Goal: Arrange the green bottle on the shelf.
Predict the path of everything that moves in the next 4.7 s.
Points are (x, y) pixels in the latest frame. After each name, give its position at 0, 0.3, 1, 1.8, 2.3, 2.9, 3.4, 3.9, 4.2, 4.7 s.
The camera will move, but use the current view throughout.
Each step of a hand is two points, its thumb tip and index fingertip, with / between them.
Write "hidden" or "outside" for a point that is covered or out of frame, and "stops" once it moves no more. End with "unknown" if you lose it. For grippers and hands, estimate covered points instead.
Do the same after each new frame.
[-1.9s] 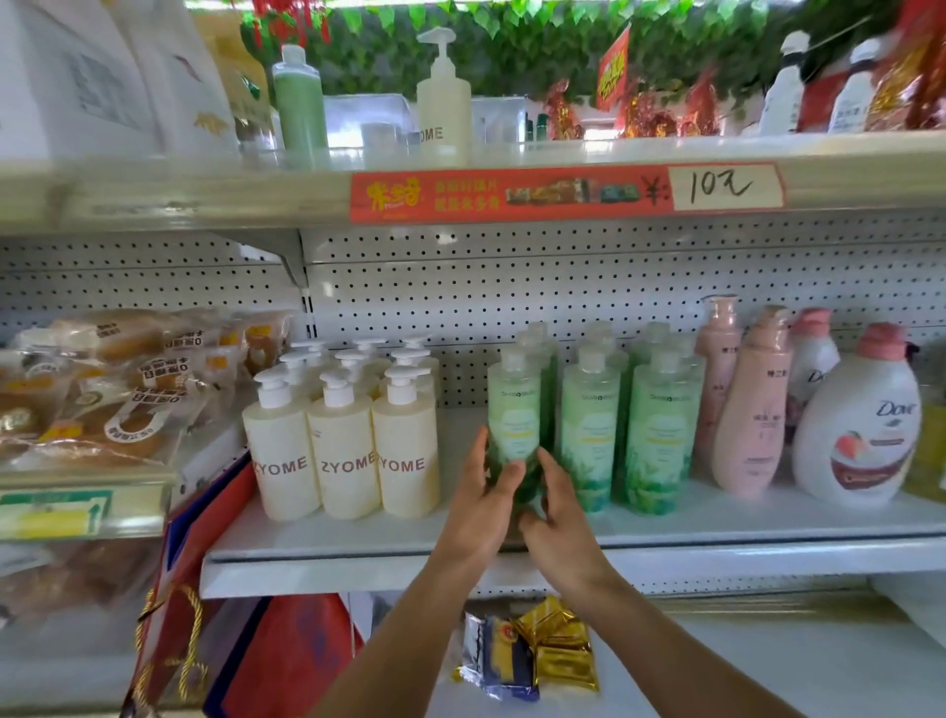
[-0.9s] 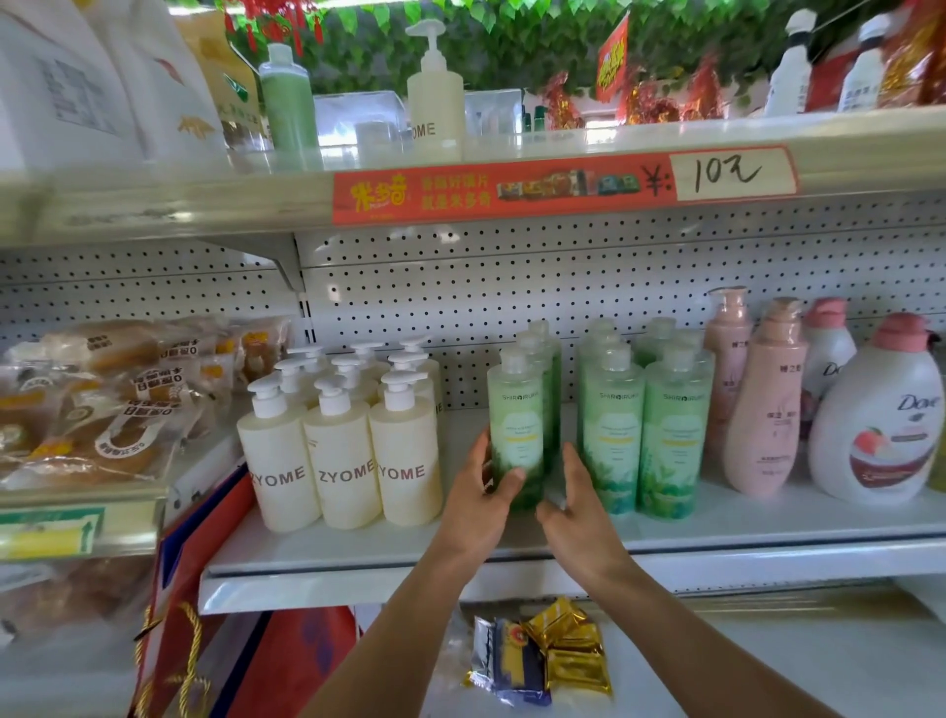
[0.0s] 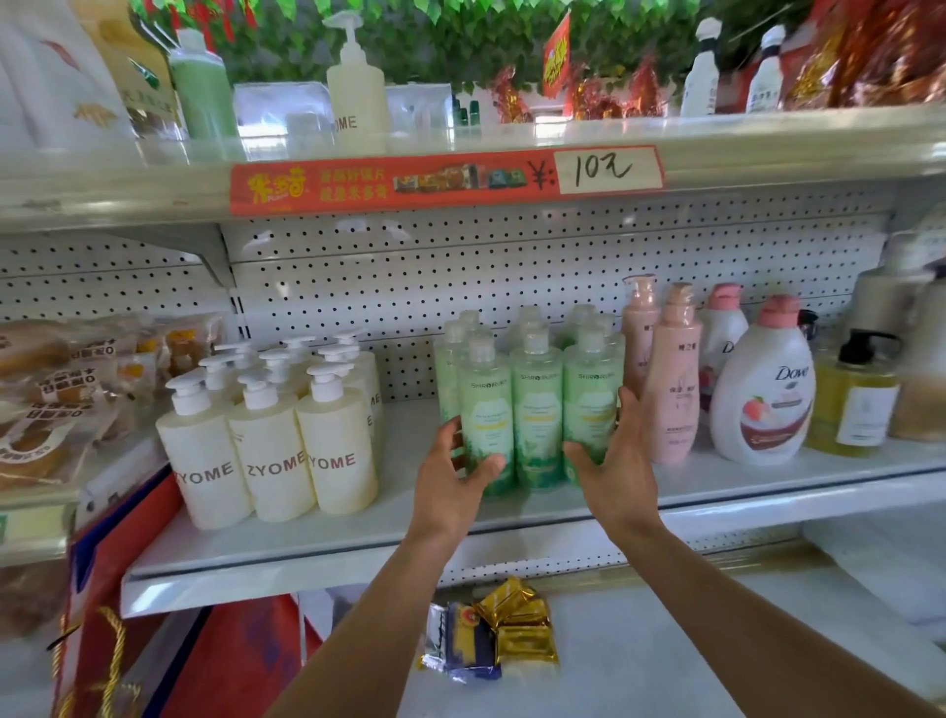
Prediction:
green bottle: (486, 413) (505, 414) (520, 409) stops
green bottle: (451, 378) (451, 378) (451, 378) (404, 367) (390, 346) (342, 328) stops
green bottle: (470, 326) (470, 326) (470, 326) (470, 326) (470, 326) (458, 347) (451, 354) (395, 375) (387, 371) (377, 368)
green bottle: (538, 410) (556, 409) (575, 405) stops
green bottle: (591, 403) (610, 401) (629, 407) stops
left hand: (502, 457)/(470, 416) (520, 455)/(487, 415) (478, 440)/(454, 408) (404, 405)/(422, 403) (394, 390)/(419, 393) (465, 328)/(456, 298) (442, 322)/(468, 308) (405, 336)/(418, 321) (396, 332)/(412, 316) (391, 339)/(407, 325)
right hand: (569, 443)/(620, 385) (593, 440)/(631, 385) (509, 443)/(500, 394) (445, 425)/(450, 397) (431, 413)/(428, 387) (450, 399)/(491, 378) (452, 413)/(486, 392) (413, 452)/(426, 409) (394, 445)/(445, 386) (386, 445)/(409, 377)

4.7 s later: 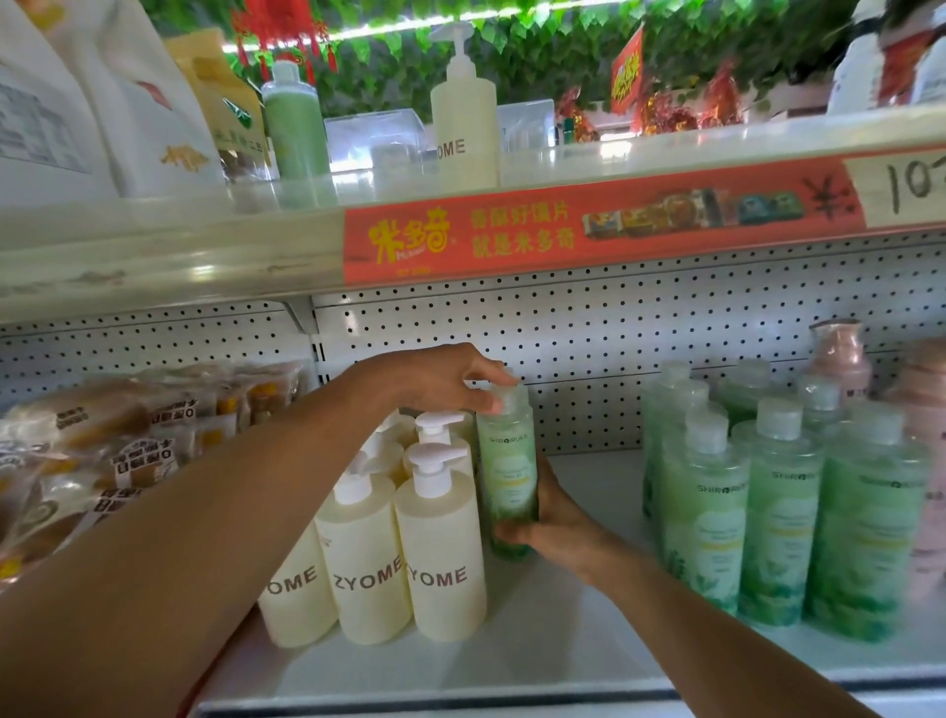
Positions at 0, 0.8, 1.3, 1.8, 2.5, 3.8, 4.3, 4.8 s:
green bottle: (704, 518) (704, 518) (704, 518) (704, 518) (704, 518) (548, 512) (523, 499) (522, 499)
green bottle: (507, 466) (505, 470) (513, 465) (516, 465) (506, 404) stops
left hand: (502, 407)/(517, 385) (479, 400)/(510, 386) (498, 375)/(517, 370) (501, 373)/(525, 371) (559, 387)/(569, 368) (557, 628)/(526, 547) (552, 618)/(514, 532) (557, 617)/(518, 525)
right hand: (493, 537)/(513, 444) (497, 533)/(500, 483) (498, 530)/(522, 485) (502, 530)/(523, 484) (558, 533)/(564, 472) (606, 633)/(560, 555) (576, 621)/(545, 532) (577, 622)/(549, 528)

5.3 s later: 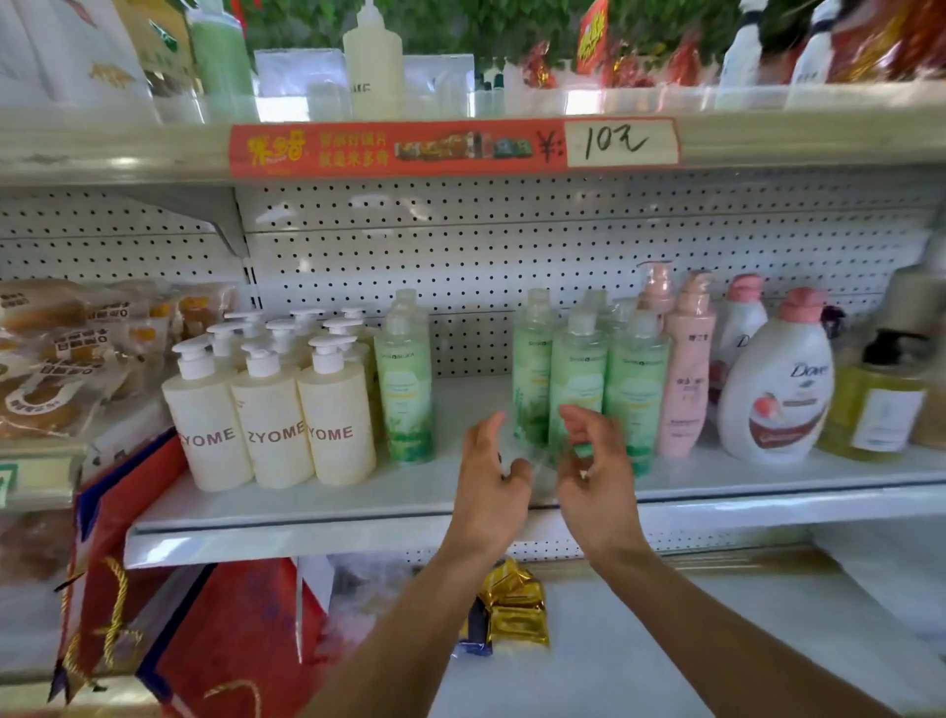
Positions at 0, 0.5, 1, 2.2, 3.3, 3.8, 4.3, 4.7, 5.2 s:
green bottle: (576, 378) (574, 377) (540, 385) (470, 358) (463, 342) stops
green bottle: (534, 373) (534, 373) (534, 373) (534, 373) (534, 373) (532, 369) (462, 364) stops
left hand: (518, 460)/(504, 407) (575, 432)/(576, 397) (538, 438)/(527, 400) (467, 409)/(454, 380) (483, 385)/(466, 363) (529, 324)/(550, 298) (453, 330)/(473, 286) (455, 333)/(469, 281) (450, 324)/(463, 288)
right hand: (568, 461)/(561, 411) (590, 467)/(588, 405) (560, 465)/(559, 409) (488, 397)/(479, 399) (493, 398)/(479, 384) (522, 426)/(548, 395) (452, 425)/(475, 402) (447, 434)/(470, 370) (439, 427)/(458, 358)

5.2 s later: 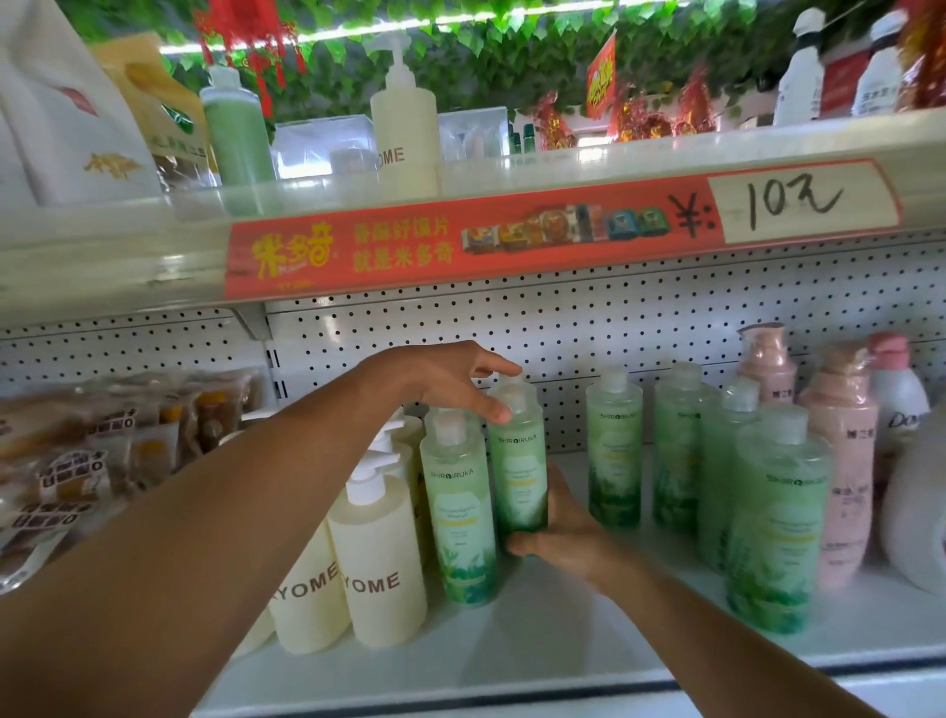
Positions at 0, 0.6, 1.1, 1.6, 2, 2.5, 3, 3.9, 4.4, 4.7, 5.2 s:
green bottle: (519, 465) (517, 495) stops
green bottle: (615, 449) (616, 450) (602, 465) (558, 508) (521, 506) (520, 506) (521, 520) (548, 536) stops
green bottle: (776, 520) (776, 520) (776, 520) (776, 520) (776, 520) (776, 520) (776, 520) (783, 519) (636, 496) (592, 458) (571, 438)
left hand: (513, 420)/(521, 368) (623, 382)/(633, 354) (602, 391)/(620, 376) (555, 456)/(566, 404) (505, 485)/(530, 409) (515, 475)/(528, 407) (528, 462)/(525, 398) (790, 453)/(801, 390) (620, 400)/(645, 393) (585, 375)/(600, 374) (575, 373)/(577, 367)
right hand: (505, 548)/(519, 451) (597, 514)/(651, 448) (584, 524)/(610, 497) (538, 577)/(574, 533) (504, 577)/(544, 536) (502, 578)/(528, 481) (532, 555)/(575, 477) (763, 595)/(788, 549) (622, 559)/(650, 523) (583, 513)/(605, 488) (565, 491)/(579, 467)

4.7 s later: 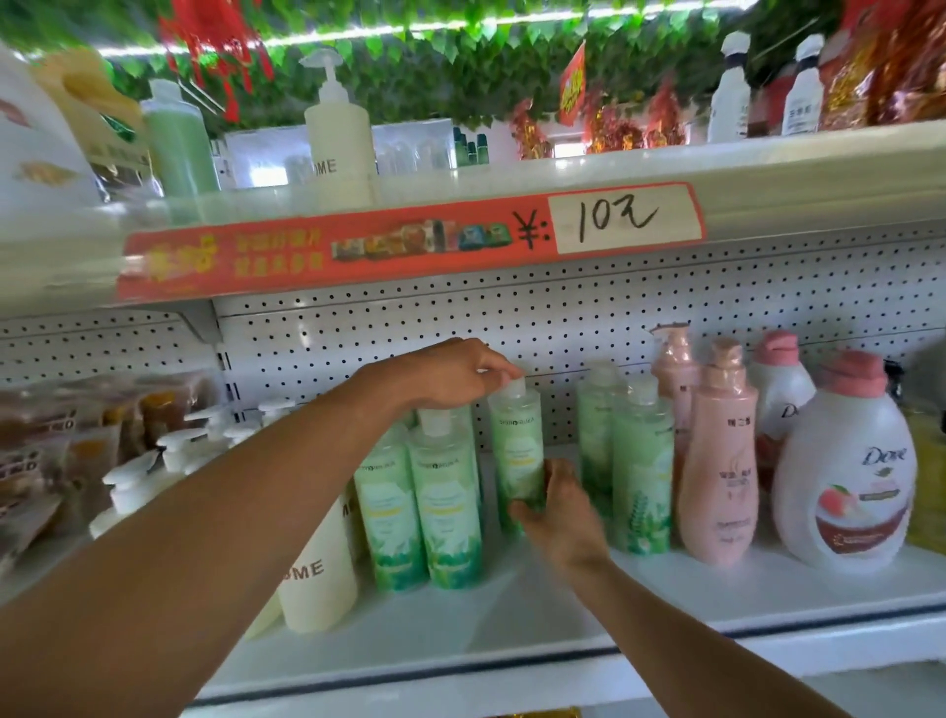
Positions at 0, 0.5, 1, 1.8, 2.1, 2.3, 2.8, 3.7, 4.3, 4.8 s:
green bottle: (517, 452) (501, 434) (498, 376) stops
green bottle: (643, 466) (643, 466) (643, 466) (638, 462) (615, 470) (566, 485) (503, 464) (509, 464) (510, 465) (500, 397)
green bottle: (597, 429) (597, 429) (597, 429) (597, 429) (597, 429) (597, 429) (597, 429) (597, 429) (599, 444) (557, 498)
left hand: (506, 374)/(524, 373) (501, 372)/(507, 366) (596, 372)/(627, 352) (650, 409)/(644, 384) (621, 417)/(624, 392) (575, 417)/(576, 399) (499, 399)/(504, 384) (507, 396)/(509, 386) (501, 384)/(509, 379) (502, 378)/(507, 355)
right hand: (513, 504)/(535, 480) (500, 484)/(514, 461) (583, 480)/(575, 453) (633, 513)/(680, 444) (610, 510)/(647, 465) (550, 535)/(587, 492) (502, 528)/(522, 485) (575, 485)/(597, 431) (583, 485)/(613, 465) (532, 540)/(567, 500)

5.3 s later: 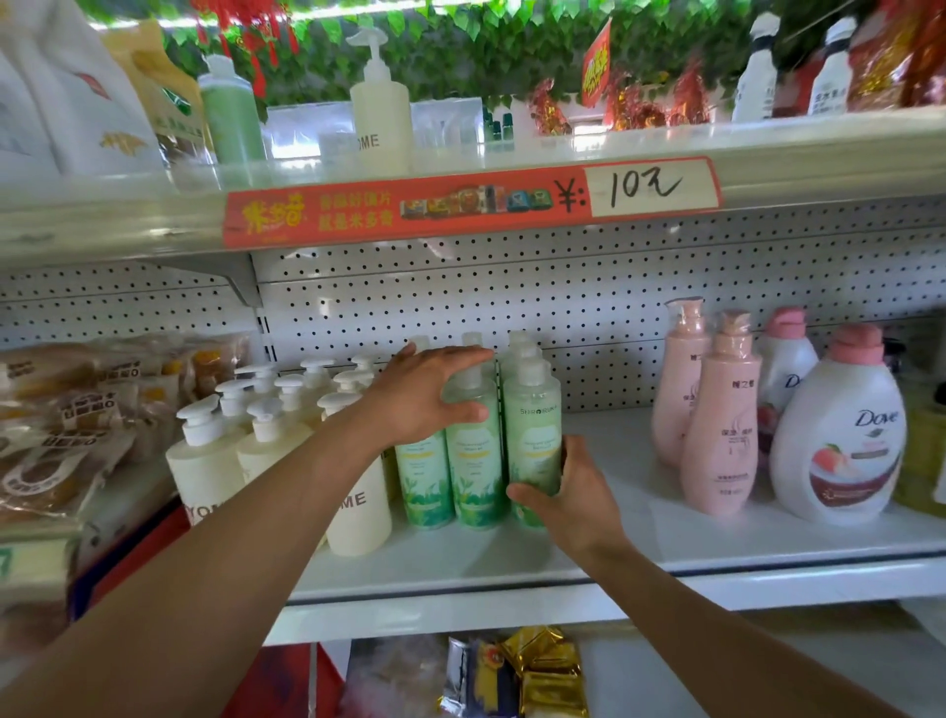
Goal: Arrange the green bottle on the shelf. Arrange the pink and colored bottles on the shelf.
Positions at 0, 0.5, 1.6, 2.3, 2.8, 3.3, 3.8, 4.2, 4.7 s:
green bottle: (423, 466) (423, 466) (420, 441) (429, 437) stops
pink pump bottle: (723, 417) (723, 417) (723, 417) (723, 417) (736, 417) (678, 411) (625, 384) (690, 371) (690, 371)
left hand: (490, 406)/(494, 341) (488, 444)/(410, 348) (486, 507)/(394, 432) (486, 499)/(419, 434) (716, 517)/(684, 441) (649, 501)/(633, 438) (597, 467)/(577, 416) (643, 452)/(630, 387) (683, 327)/(687, 284)
right hand: (508, 485)/(547, 453) (581, 372)/(523, 393) (504, 482)/(538, 417) (528, 490)/(578, 426) (721, 479)/(765, 417) (647, 477)/(684, 430) (590, 447)/(617, 424) (637, 435)/(652, 406) (656, 431)/(692, 405)

